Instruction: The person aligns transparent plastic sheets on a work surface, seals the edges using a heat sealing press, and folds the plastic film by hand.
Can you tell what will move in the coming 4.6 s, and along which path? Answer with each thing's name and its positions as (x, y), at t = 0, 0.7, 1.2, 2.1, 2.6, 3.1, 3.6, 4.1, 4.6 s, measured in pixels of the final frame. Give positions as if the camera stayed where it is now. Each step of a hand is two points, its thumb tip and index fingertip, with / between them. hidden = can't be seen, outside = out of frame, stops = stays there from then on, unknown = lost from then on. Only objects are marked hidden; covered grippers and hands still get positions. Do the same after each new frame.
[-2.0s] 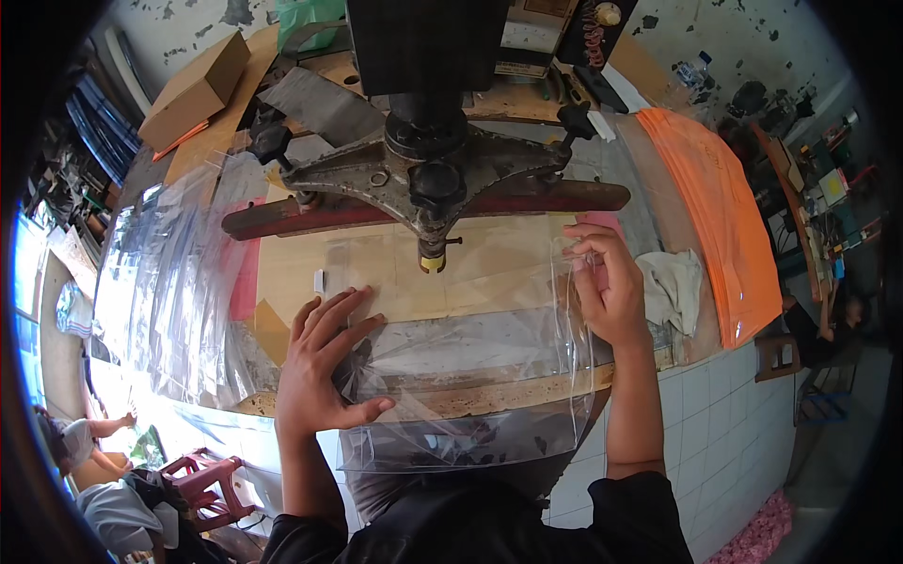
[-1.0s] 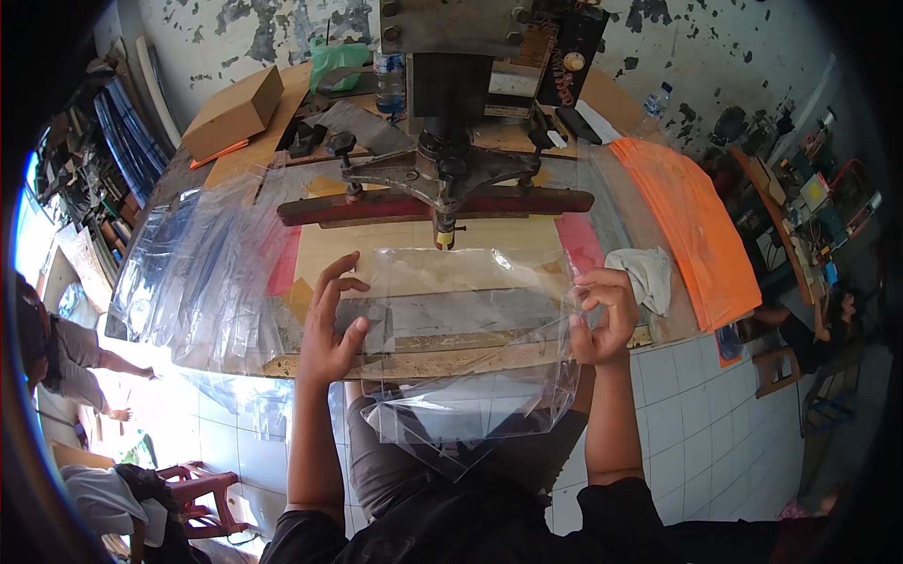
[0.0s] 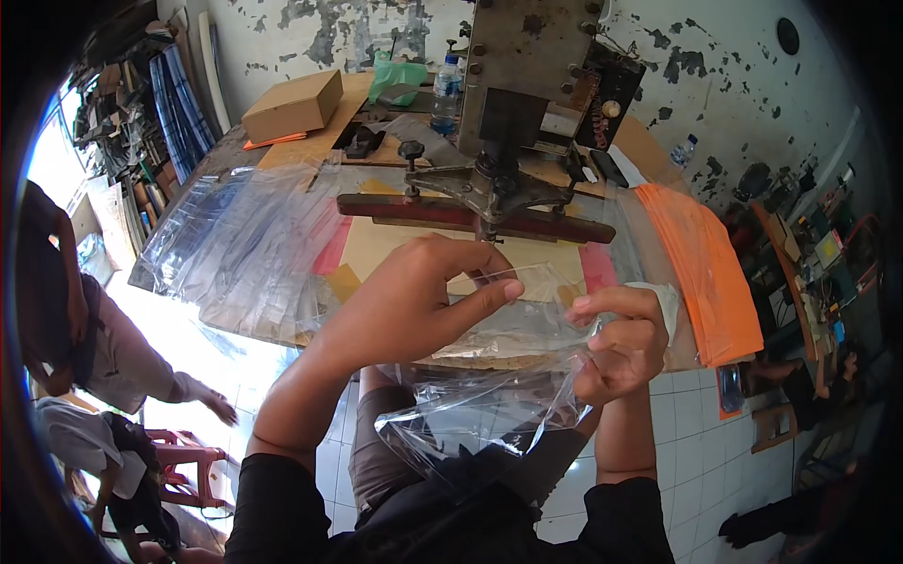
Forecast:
clear plastic sleeve: (487, 369) (512, 385) (512, 359) (478, 334) (485, 328) stops
left hand: (514, 297)/(499, 285) (536, 302)/(522, 291) (408, 292)/(402, 272) (400, 270)/(406, 261) (415, 280)/(418, 255) (405, 276)/(418, 255) stops
right hand: (576, 352)/(597, 335) (590, 302)/(580, 274) (622, 270)/(613, 274) (558, 271)/(558, 266) (555, 292)/(556, 268) (557, 292)/(557, 268) (556, 286)/(560, 267) stops

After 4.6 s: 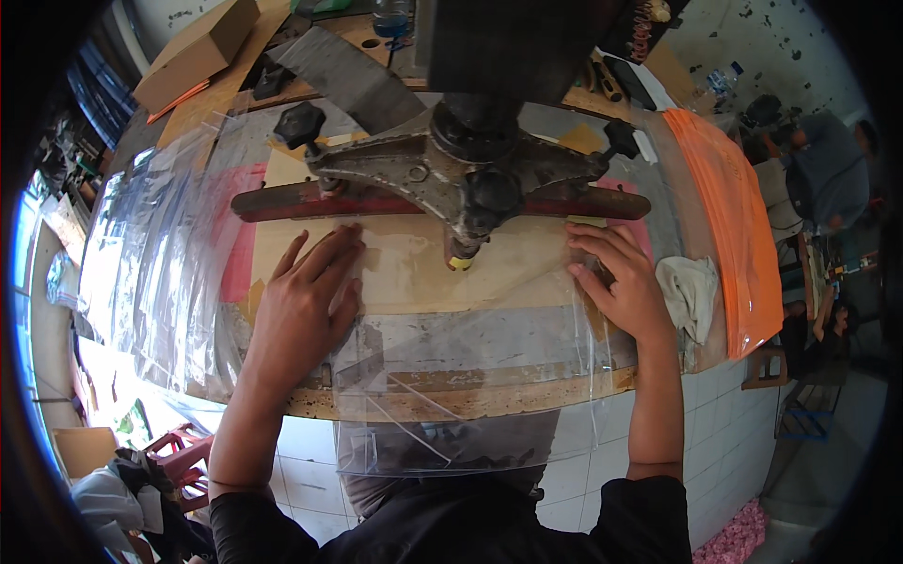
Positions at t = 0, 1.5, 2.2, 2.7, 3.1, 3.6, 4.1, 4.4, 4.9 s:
left hand: (345, 286)/(360, 247) (356, 284)/(363, 246) (353, 285)/(361, 245) (352, 280)/(360, 245) (354, 280)/(361, 246) (344, 358)/(355, 341) (323, 361)/(328, 343) (320, 357)/(324, 344) (318, 358)/(321, 346)

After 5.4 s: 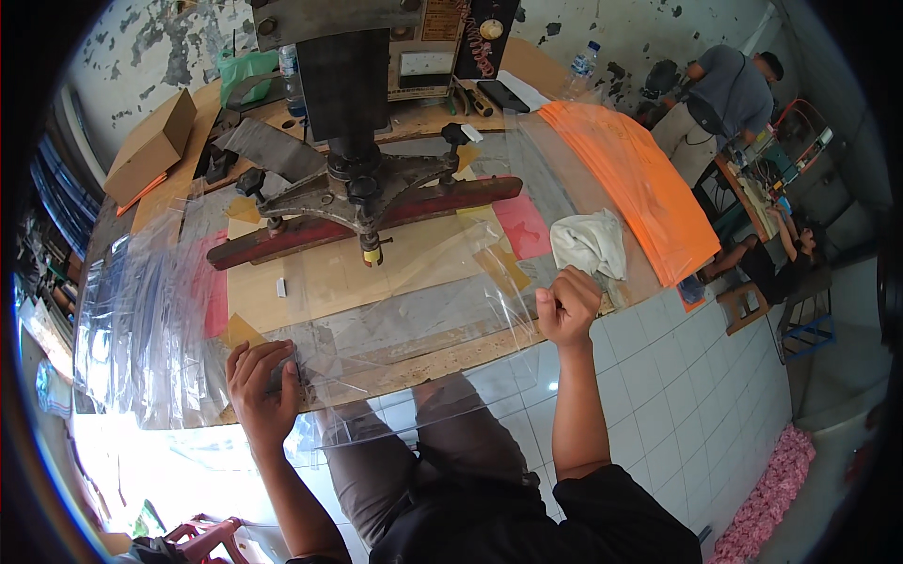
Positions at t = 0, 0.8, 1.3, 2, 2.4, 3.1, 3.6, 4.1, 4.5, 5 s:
clear plastic sleeve: (409, 334) (407, 327) (430, 353) (426, 402) (425, 404) (446, 452) (451, 460) (448, 438) (456, 403) (467, 380)
left hand: (286, 363)/(285, 354) (295, 364)/(291, 352) (295, 358)/(272, 322) (257, 363)/(218, 324) (263, 371)/(221, 333) (445, 407)/(433, 395) (438, 397)/(440, 400) (409, 400)/(397, 394) (306, 384)/(294, 370) (321, 376)/(326, 368)
right hand: (536, 284)/(561, 307) (493, 241)/(491, 218) (545, 290)/(546, 283) (583, 316)/(587, 309) (585, 327)/(589, 323) (557, 401)/(559, 406) (566, 393)/(567, 393) (587, 370)/(587, 364) (637, 316)/(643, 305) (639, 295)/(639, 281)

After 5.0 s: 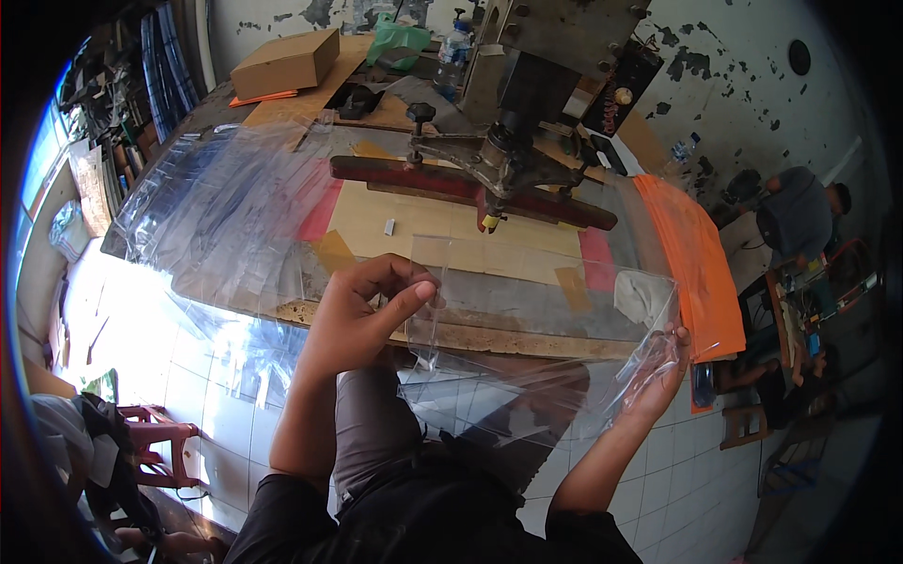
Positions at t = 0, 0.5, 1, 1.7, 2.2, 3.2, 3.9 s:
clear plastic sleeve: (531, 350) (523, 348) (487, 337) (466, 332) (466, 333) (481, 330) (476, 337)
left hand: (429, 289)/(429, 289) (427, 282)/(433, 290) (387, 256)/(392, 258) (364, 269)/(354, 231) (367, 273)/(359, 236) (382, 285)/(377, 239) (385, 294)/(387, 253)
right hand: (675, 339)/(678, 328) (667, 341)/(668, 328) (626, 316)/(627, 306) (582, 309)/(583, 300) (584, 310)/(585, 299) (604, 303)/(602, 298) (607, 299)/(603, 295)

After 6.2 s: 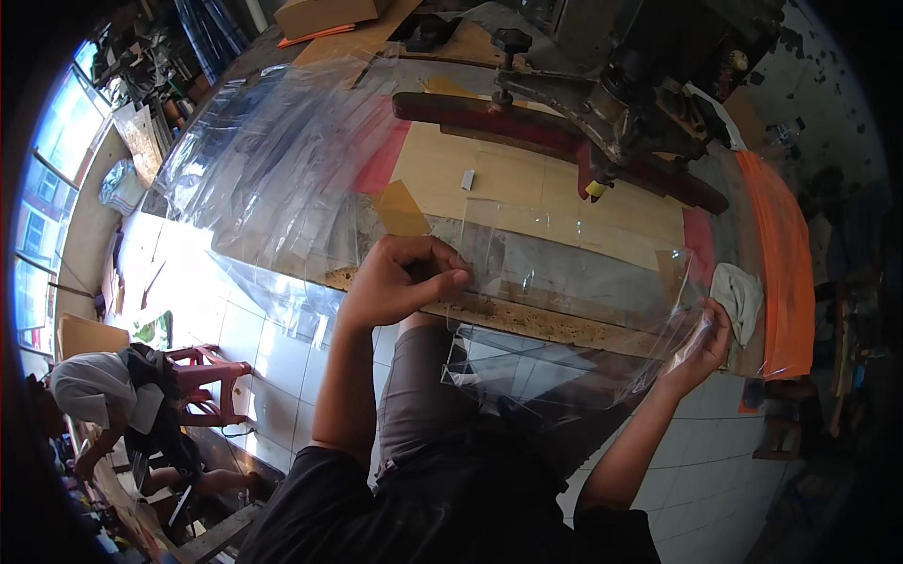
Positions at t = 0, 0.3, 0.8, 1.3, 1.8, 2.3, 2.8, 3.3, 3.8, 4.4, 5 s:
left hand: (459, 276)/(457, 273) (459, 276)/(457, 273) (459, 276)/(457, 270) (460, 274)/(457, 269) (461, 275)/(455, 270) (462, 277)/(452, 270) (470, 241)/(462, 202) (580, 185)/(576, 176) (571, 191)/(569, 186) (563, 199)/(570, 192) (571, 199)/(570, 189)
right hand: (710, 314)/(711, 301) (709, 312)/(710, 301) (710, 313)/(711, 301) (707, 313)/(709, 302) (707, 315)/(710, 301) (705, 315)/(709, 301) (689, 303)/(692, 292) (679, 302)/(683, 293) stops

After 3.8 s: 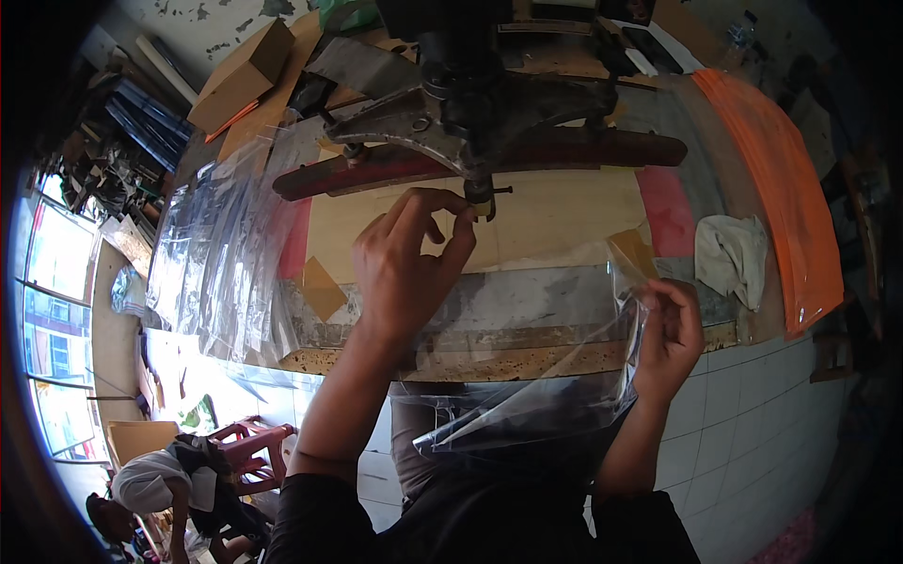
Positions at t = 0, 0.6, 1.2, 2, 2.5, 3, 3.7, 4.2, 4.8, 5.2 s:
small yellow tape piece: (480, 209) (488, 212) (487, 211) (490, 216) (477, 208) (458, 180) (448, 112) (485, 128) stops
left hand: (466, 215)/(457, 213) (462, 226)/(461, 219) (471, 222)/(461, 215) (479, 237)/(467, 221) (473, 225)/(456, 216) (466, 197)/(444, 201) (456, 130)/(443, 151) (484, 140)/(478, 161) (473, 130)/(469, 156) (469, 126)/(471, 158)

